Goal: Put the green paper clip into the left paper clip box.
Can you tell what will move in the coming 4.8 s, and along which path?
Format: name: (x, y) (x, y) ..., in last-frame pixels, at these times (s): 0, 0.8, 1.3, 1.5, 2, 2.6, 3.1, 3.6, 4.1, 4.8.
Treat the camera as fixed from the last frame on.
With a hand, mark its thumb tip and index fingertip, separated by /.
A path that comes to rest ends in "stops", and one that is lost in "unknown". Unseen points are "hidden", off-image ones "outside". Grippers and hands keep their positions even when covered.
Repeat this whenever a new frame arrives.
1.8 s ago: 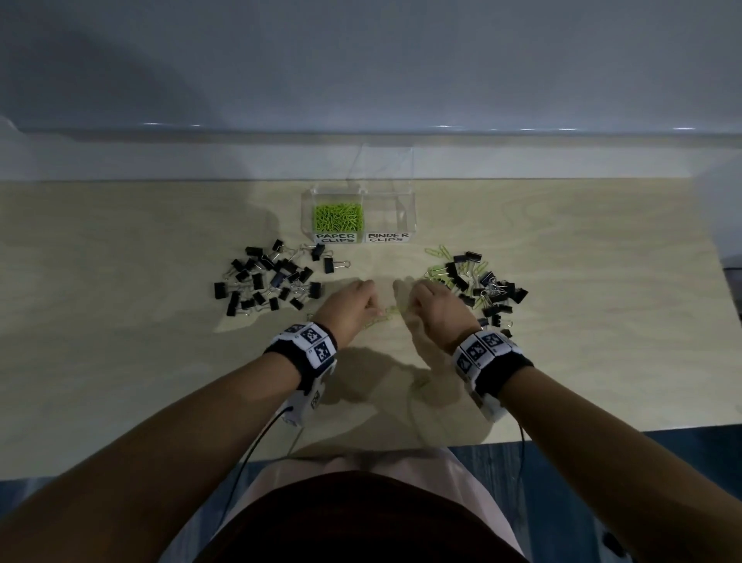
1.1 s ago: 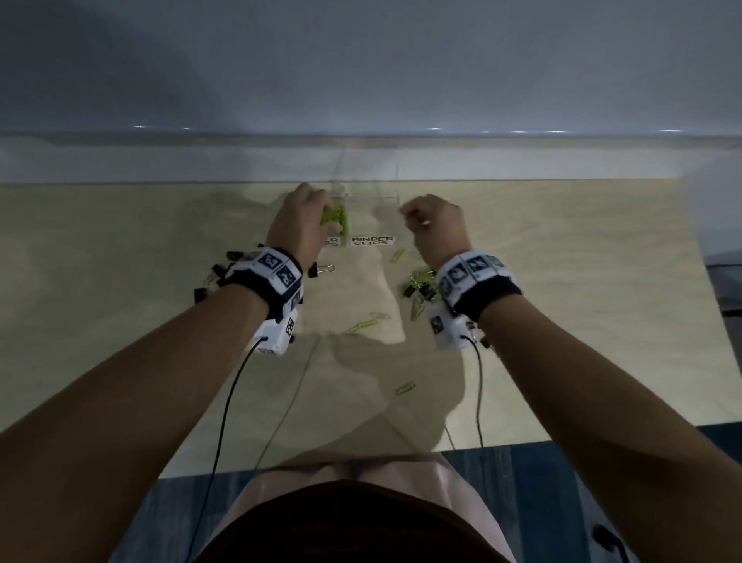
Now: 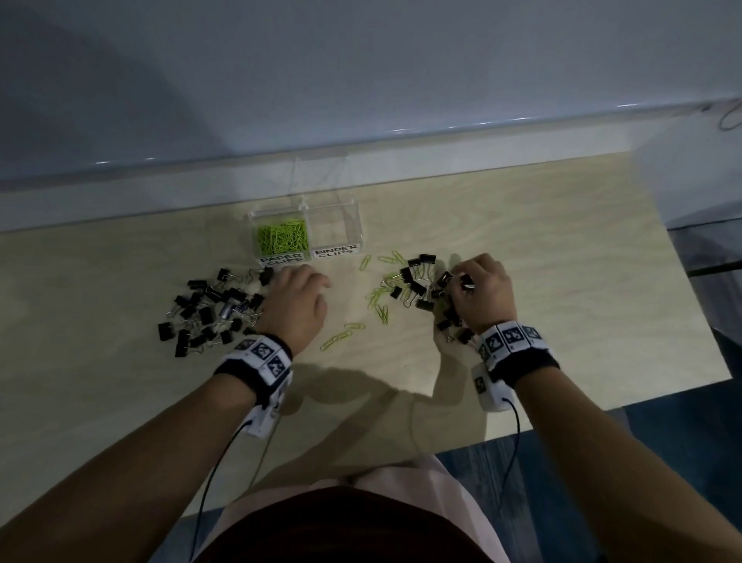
black binder clip: (395, 291) (393, 294) (330, 297) (306, 299) (306, 299) hidden hidden hidden hidden hidden
black binder clip: hidden hidden hidden hidden hidden (325, 292) (308, 280) stops
left hand: (320, 296)/(326, 287) (395, 303)/(391, 293) (346, 309)/(345, 294) (411, 309)/(414, 289) (420, 298)/(422, 286) (325, 294)/(330, 283) (404, 291)/(412, 261) (410, 293)/(418, 270) (388, 296)/(400, 277) (356, 310)/(372, 281)
right hand: (455, 282)/(455, 276) (414, 287)/(405, 272) (416, 281)/(404, 273) (452, 271)/(451, 262) (424, 258)/(424, 246) (455, 254)/(460, 255) (408, 311)/(411, 308) (454, 314)/(456, 311) (470, 302)/(465, 299) (445, 309)/(437, 302)

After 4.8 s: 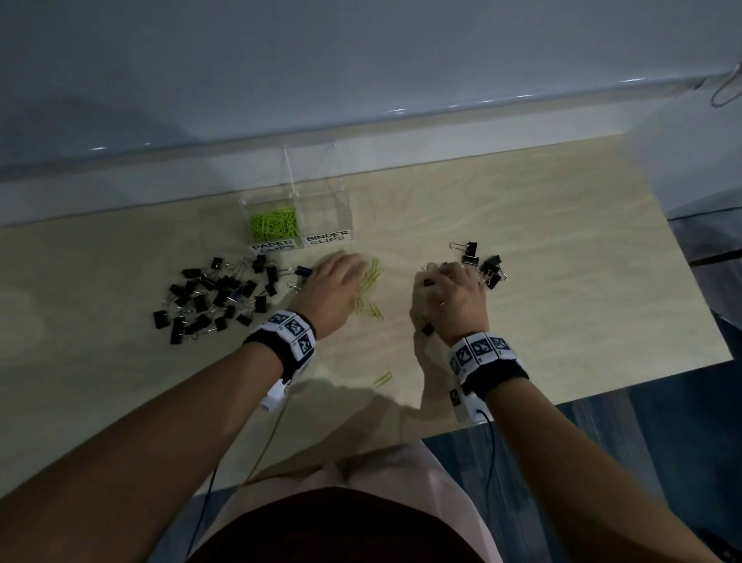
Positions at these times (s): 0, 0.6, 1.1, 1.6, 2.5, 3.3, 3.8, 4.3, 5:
bunch of green paper clips: (370, 296) (370, 296) (349, 280) (349, 298) (265, 195) hidden hidden hidden hidden
green paper clip: hidden hidden hidden hidden (312, 309) (343, 299) (345, 302) hidden hidden
left hand: (349, 295)/(364, 266) (311, 346)/(309, 306) (336, 293)/(339, 252) (344, 299)/(341, 289) (263, 198)/(264, 195) (340, 304)/(348, 275) (343, 303)/(338, 297) (329, 311)/(333, 306) (320, 286)/(330, 276)
right hand: (436, 292)/(430, 286) (387, 367)/(387, 336) (358, 297)/(362, 260) (359, 303)/(354, 297) (314, 205)/(304, 203) (358, 313)/(355, 301) (380, 305)/(371, 300) (373, 311)/(367, 296) (354, 252)/(343, 255)

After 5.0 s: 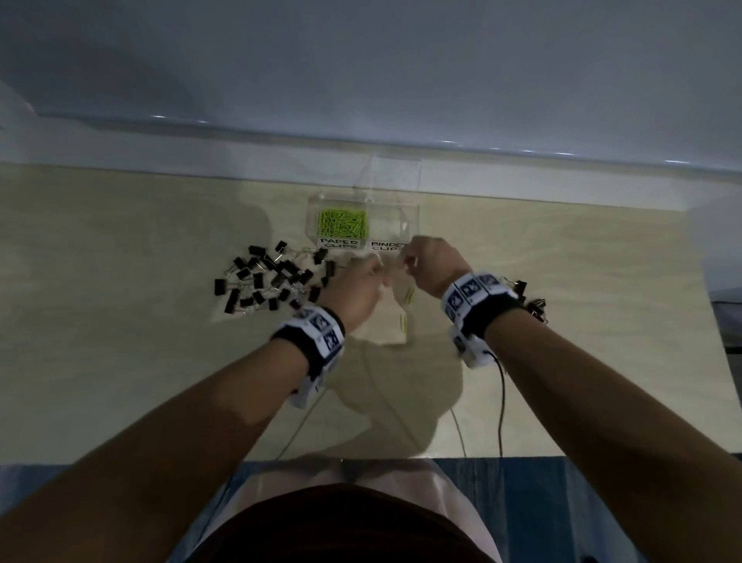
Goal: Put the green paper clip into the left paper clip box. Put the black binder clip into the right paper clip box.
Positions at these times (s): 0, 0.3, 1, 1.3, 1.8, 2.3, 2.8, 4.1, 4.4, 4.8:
black binder clip: hidden hidden hidden hidden (462, 309) (409, 304) (394, 233) (388, 226) (388, 226) hidden
black binder clip: hidden hidden hidden hidden hidden hidden hidden (410, 307) (417, 308) (426, 212)
left hand: (377, 291)/(388, 283) (392, 326)/(398, 319) (351, 217)/(356, 215) (441, 306)/(457, 285) (458, 318)/(466, 299) (395, 311)/(399, 297) (404, 244)/(402, 235) (383, 298)/(386, 292) (386, 302)/(388, 295) (393, 212)/(395, 215)
right hand: (413, 266)/(402, 266) (418, 302)/(412, 297) (401, 228)/(390, 218) (526, 298)/(514, 270) (476, 317)/(477, 301) (433, 312)/(437, 306) (433, 313)/(431, 308) (410, 313)/(398, 292) (411, 309)/(412, 300) (417, 225)/(416, 215)

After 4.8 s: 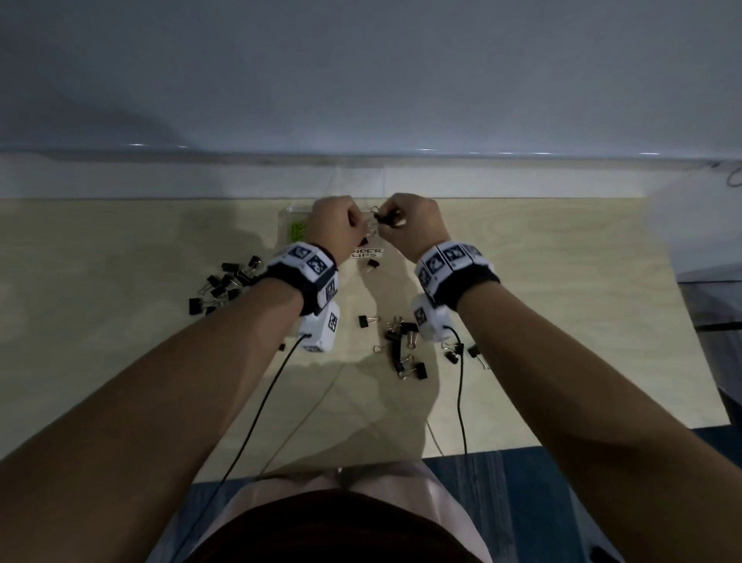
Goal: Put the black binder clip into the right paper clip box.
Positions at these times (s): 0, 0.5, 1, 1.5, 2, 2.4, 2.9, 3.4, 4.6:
black binder clip: (420, 370) (420, 370) (425, 367) (423, 341) hidden hidden hidden hidden hidden
black binder clips: hidden hidden hidden (393, 322) (393, 322) (398, 319) (398, 323) (403, 328) (370, 228)
left hand: (358, 219)/(360, 222) (373, 324)/(378, 309) (388, 341)/(410, 335) (376, 320)/(383, 311) (364, 227)/(367, 214) (397, 321)/(393, 316) (388, 323)/(395, 317) (402, 334)/(409, 326) (367, 227)/(367, 218)
right hand: (383, 230)/(381, 220) (418, 343)/(405, 330) (423, 377)/(425, 364) (414, 344)/(419, 342) (396, 235)/(395, 216) (477, 347)/(475, 343) (477, 364)/(476, 358) (449, 359)/(448, 349) (403, 238)/(392, 227)

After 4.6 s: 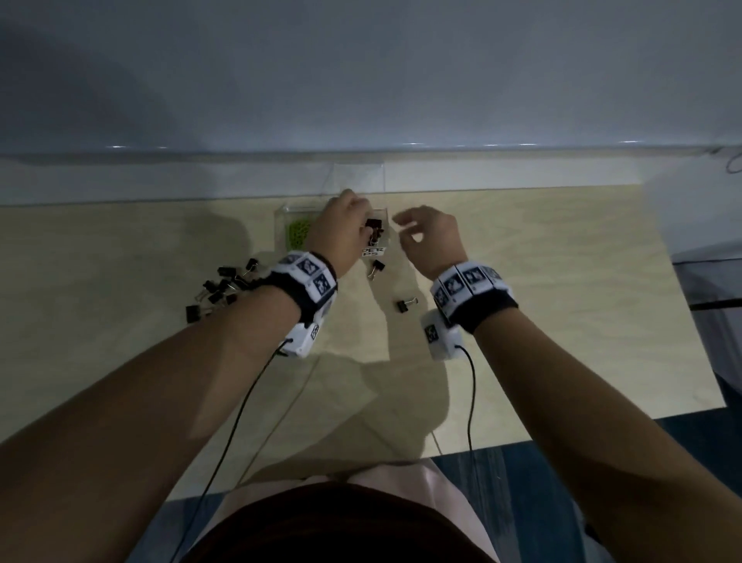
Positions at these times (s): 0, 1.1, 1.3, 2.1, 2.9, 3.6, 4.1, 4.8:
black binder clip: (402, 305) hidden hidden (376, 314) (363, 324) hidden hidden hidden
black binder clip: hidden hidden hidden hidden (294, 320) (283, 355) (293, 345) hidden
left hand: (370, 226)/(369, 216) (302, 292)/(310, 281) (296, 298)/(302, 291) (361, 237)/(358, 220) (287, 331)/(287, 314) (284, 360)/(277, 358) (296, 350)/(298, 339) (252, 279)/(260, 268)
right hand: (407, 236)/(395, 225) (317, 288)/(314, 278) (344, 294)/(334, 286) (379, 321)/(375, 303) (360, 327)/(360, 311) (290, 326)/(287, 318) (359, 312)/(353, 311) (326, 286)/(309, 278)

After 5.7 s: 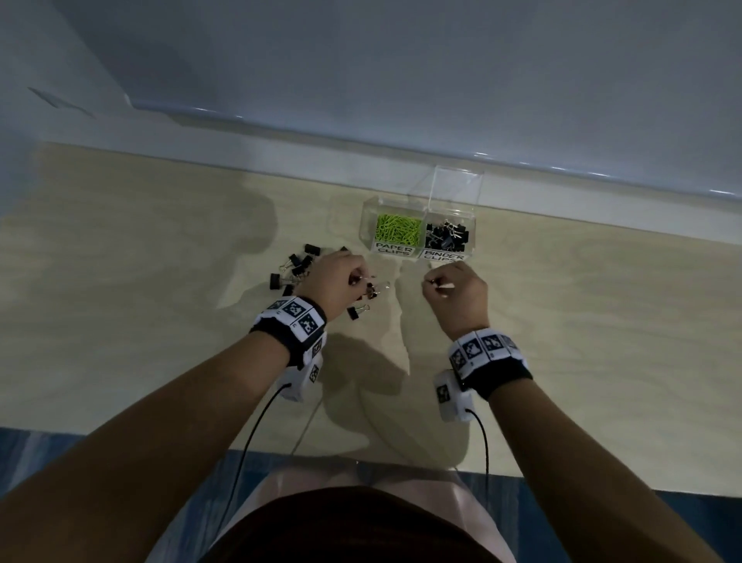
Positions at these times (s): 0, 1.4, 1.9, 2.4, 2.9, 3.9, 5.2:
black binder clip: hidden hidden (358, 275) (458, 250) hidden hidden hidden
left hand: (365, 278)/(366, 277) (281, 298)/(290, 281) (303, 309)/(308, 302) (338, 316)/(337, 312) (438, 222)/(440, 217) (336, 313)/(345, 300) (351, 296)/(360, 291)
right hand: (428, 285)/(427, 280) (337, 292)/(321, 281) (363, 298)/(356, 291) (446, 250)/(450, 243) (435, 292)/(423, 290) (353, 357)/(351, 353) (422, 286)/(406, 277)

